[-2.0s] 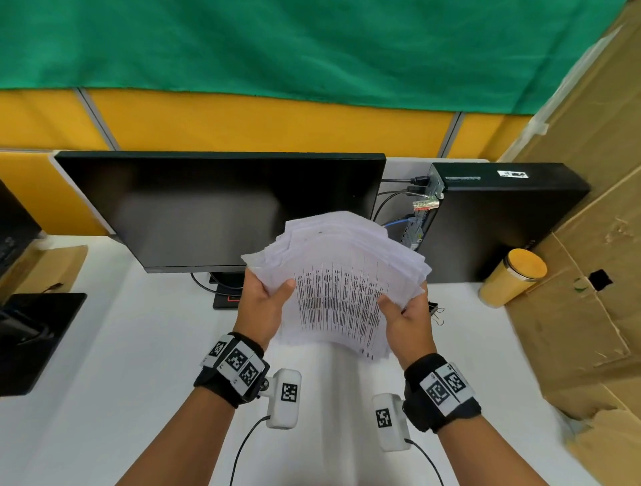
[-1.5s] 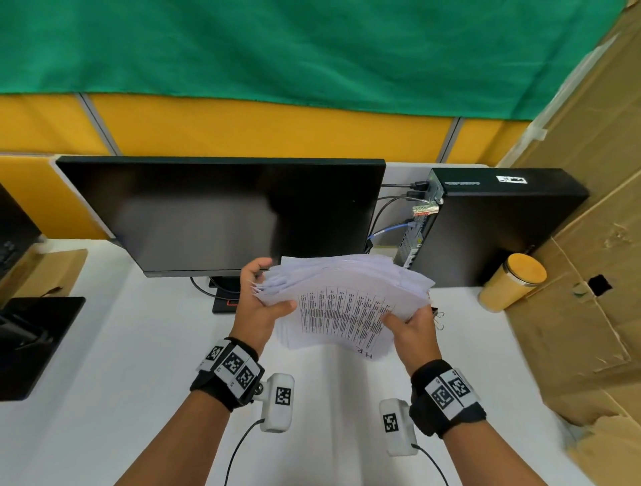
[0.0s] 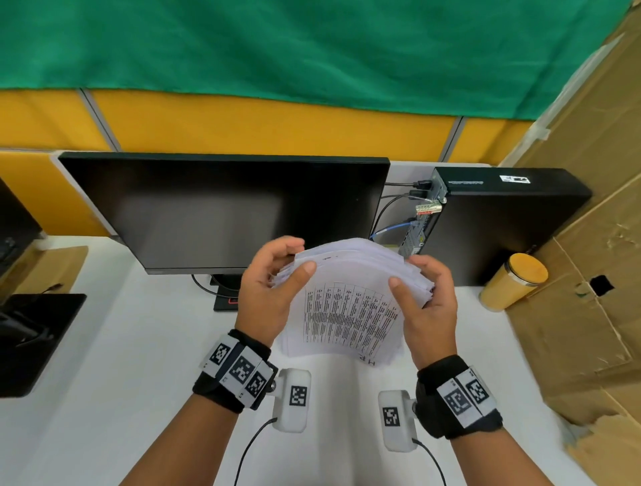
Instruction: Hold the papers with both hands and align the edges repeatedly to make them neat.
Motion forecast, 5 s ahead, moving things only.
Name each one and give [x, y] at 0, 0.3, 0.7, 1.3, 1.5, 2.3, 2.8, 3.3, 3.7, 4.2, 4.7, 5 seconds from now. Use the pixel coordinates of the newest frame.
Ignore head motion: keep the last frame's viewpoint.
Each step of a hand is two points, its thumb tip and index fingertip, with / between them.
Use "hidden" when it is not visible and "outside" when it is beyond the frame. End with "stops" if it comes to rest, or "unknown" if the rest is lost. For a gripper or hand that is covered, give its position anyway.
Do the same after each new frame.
stack of printed white papers: [347, 302] [348, 304] [343, 304] [343, 310] [337, 311] [317, 308] [317, 317] [324, 316] [326, 326] [327, 320] stops
left hand: [311, 265]/[299, 246] [290, 263]/[294, 262] [291, 263]/[294, 269] [259, 248]/[282, 261] [252, 241]/[276, 258] [251, 287]/[251, 268] [241, 302]/[241, 284] [260, 331]/[256, 310] [262, 341]/[254, 310] [261, 338]/[255, 307] [259, 314]/[253, 295] [249, 291]/[255, 295]
right hand: [395, 281]/[412, 262] [403, 275]/[406, 274] [397, 267]/[397, 264] [376, 298]/[391, 260] [383, 296]/[386, 267] [415, 293]/[457, 267] [389, 316]/[388, 298] [391, 345]/[387, 320] [393, 347]/[397, 317] [394, 351]/[396, 320] [395, 317]/[409, 297] [413, 310]/[411, 303]

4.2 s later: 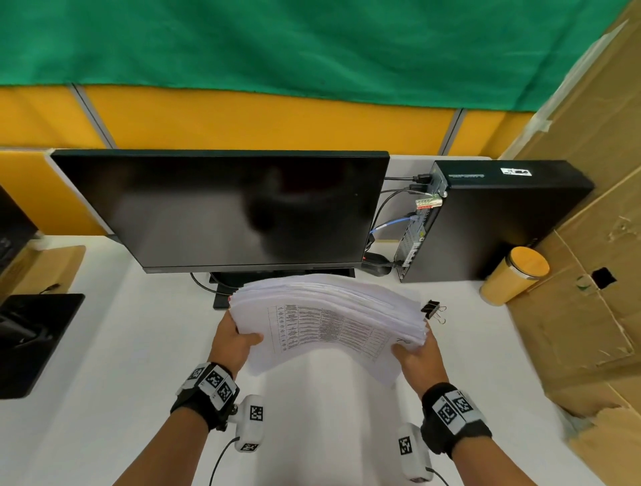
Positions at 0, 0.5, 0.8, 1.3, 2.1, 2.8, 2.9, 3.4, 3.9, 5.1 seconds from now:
left hand: [262, 336]/[255, 305] [259, 311]/[252, 292] [248, 289]/[255, 292] [247, 289]/[254, 292] [244, 290]/[252, 293] [252, 292]/[251, 291] [248, 291]/[252, 292] [260, 318]/[250, 289] [273, 301]/[273, 290] [282, 280]/[271, 272]
right hand: [395, 346]/[397, 315] [396, 312]/[410, 292] [414, 305]/[412, 298] [412, 296]/[415, 305] [413, 303]/[407, 300] [408, 301]/[408, 298] [408, 302]/[408, 298] [411, 304]/[408, 300] [366, 295]/[370, 269] [375, 294]/[376, 280]

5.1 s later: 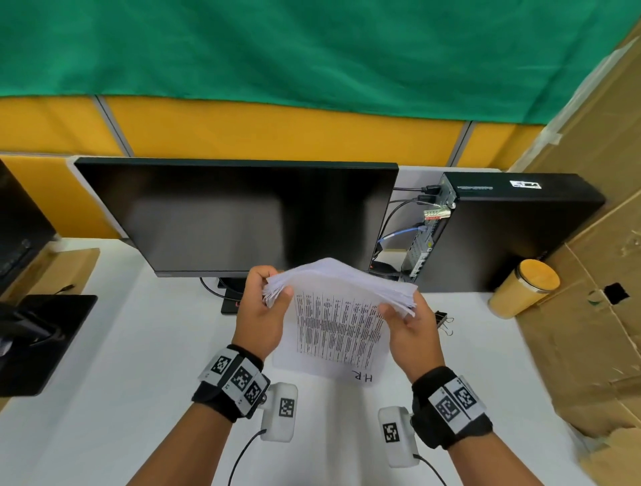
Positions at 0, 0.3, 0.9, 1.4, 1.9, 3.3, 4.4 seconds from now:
stack of printed white papers: [338, 319] [338, 297] [333, 307] [329, 312] [329, 308] [331, 306] [335, 319]
left hand: [291, 288]/[280, 280] [289, 266]/[280, 247] [286, 275]/[272, 262] [259, 263]/[277, 263] [279, 277]/[273, 258] [281, 267]/[276, 262] [317, 280]/[317, 266]
right hand: [382, 304]/[383, 290] [390, 279]/[396, 256] [383, 291]/[395, 270] [396, 272]/[384, 274] [377, 290]/[388, 267] [380, 283]/[391, 268] [361, 284]/[366, 287]

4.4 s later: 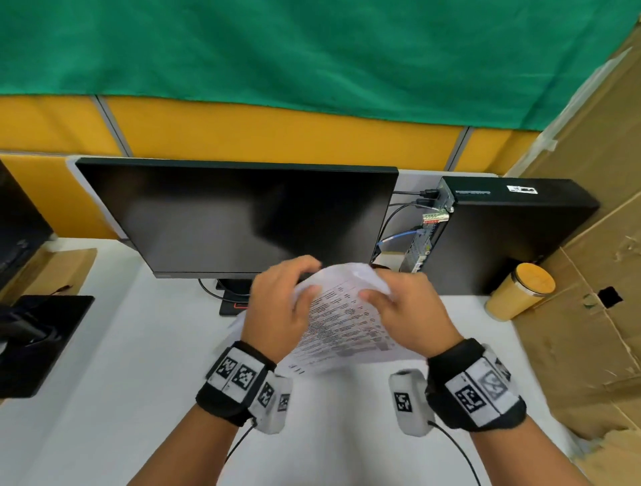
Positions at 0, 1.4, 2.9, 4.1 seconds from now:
stack of printed white papers: [335, 321] [322, 338] [334, 337] [337, 318]
left hand: [318, 282]/[319, 268] [244, 311]/[253, 313] [323, 308]/[311, 265] [296, 296]/[283, 283]
right hand: [361, 286]/[366, 289] [401, 322]/[401, 326] [381, 290]/[372, 287] [376, 312]/[393, 289]

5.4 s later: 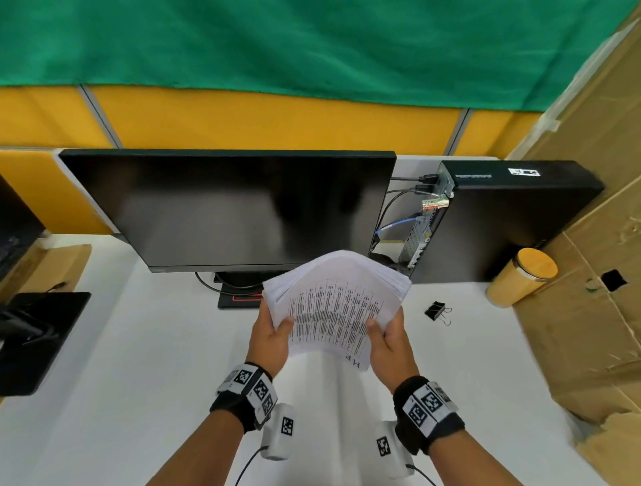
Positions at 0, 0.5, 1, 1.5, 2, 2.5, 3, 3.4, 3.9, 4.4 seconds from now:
stack of printed white papers: [334, 306] [337, 303] [330, 305] [329, 313] [331, 314] [336, 336] [335, 317] [337, 316] [335, 312] [330, 311]
left hand: [288, 318]/[281, 289] [304, 308]/[290, 284] [284, 266]/[284, 267] [288, 320]/[288, 298] [296, 325]/[291, 307] [288, 298]/[241, 261] [300, 336]/[298, 314] [301, 341]/[297, 325] [297, 329]/[281, 294] [292, 300]/[275, 272]
right hand: [370, 318]/[374, 302] [365, 322]/[382, 294] [386, 262]/[387, 266] [375, 309]/[378, 291] [368, 326]/[373, 306] [377, 321]/[371, 301] [376, 317]/[373, 294] [360, 336]/[364, 315] [370, 319]/[387, 284] [370, 300]/[387, 278]

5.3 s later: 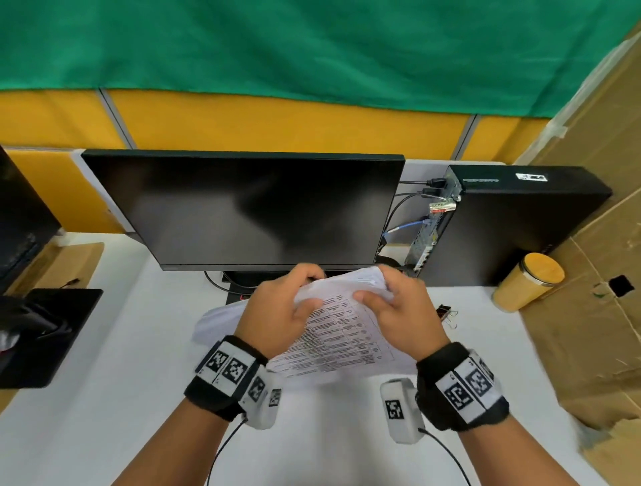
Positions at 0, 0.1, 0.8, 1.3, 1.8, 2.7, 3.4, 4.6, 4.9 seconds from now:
stack of printed white papers: [322, 331] [318, 339] [316, 326] [314, 327] [314, 327] [306, 337] [299, 370] [317, 320] [321, 312]
left hand: [321, 297]/[322, 279] [285, 316]/[278, 299] [255, 328]/[250, 310] [251, 326]/[249, 308] [249, 318]/[247, 307] [244, 320]/[244, 309] [236, 351]/[237, 344] [250, 318]/[243, 300] [259, 326]/[253, 318]
right hand: [358, 288]/[357, 276] [372, 294]/[369, 282] [387, 324]/[393, 302] [405, 311]/[401, 310] [409, 313]/[405, 313] [399, 318]/[395, 303] [386, 319]/[378, 325] [386, 319]/[389, 303] [387, 319]/[388, 312]

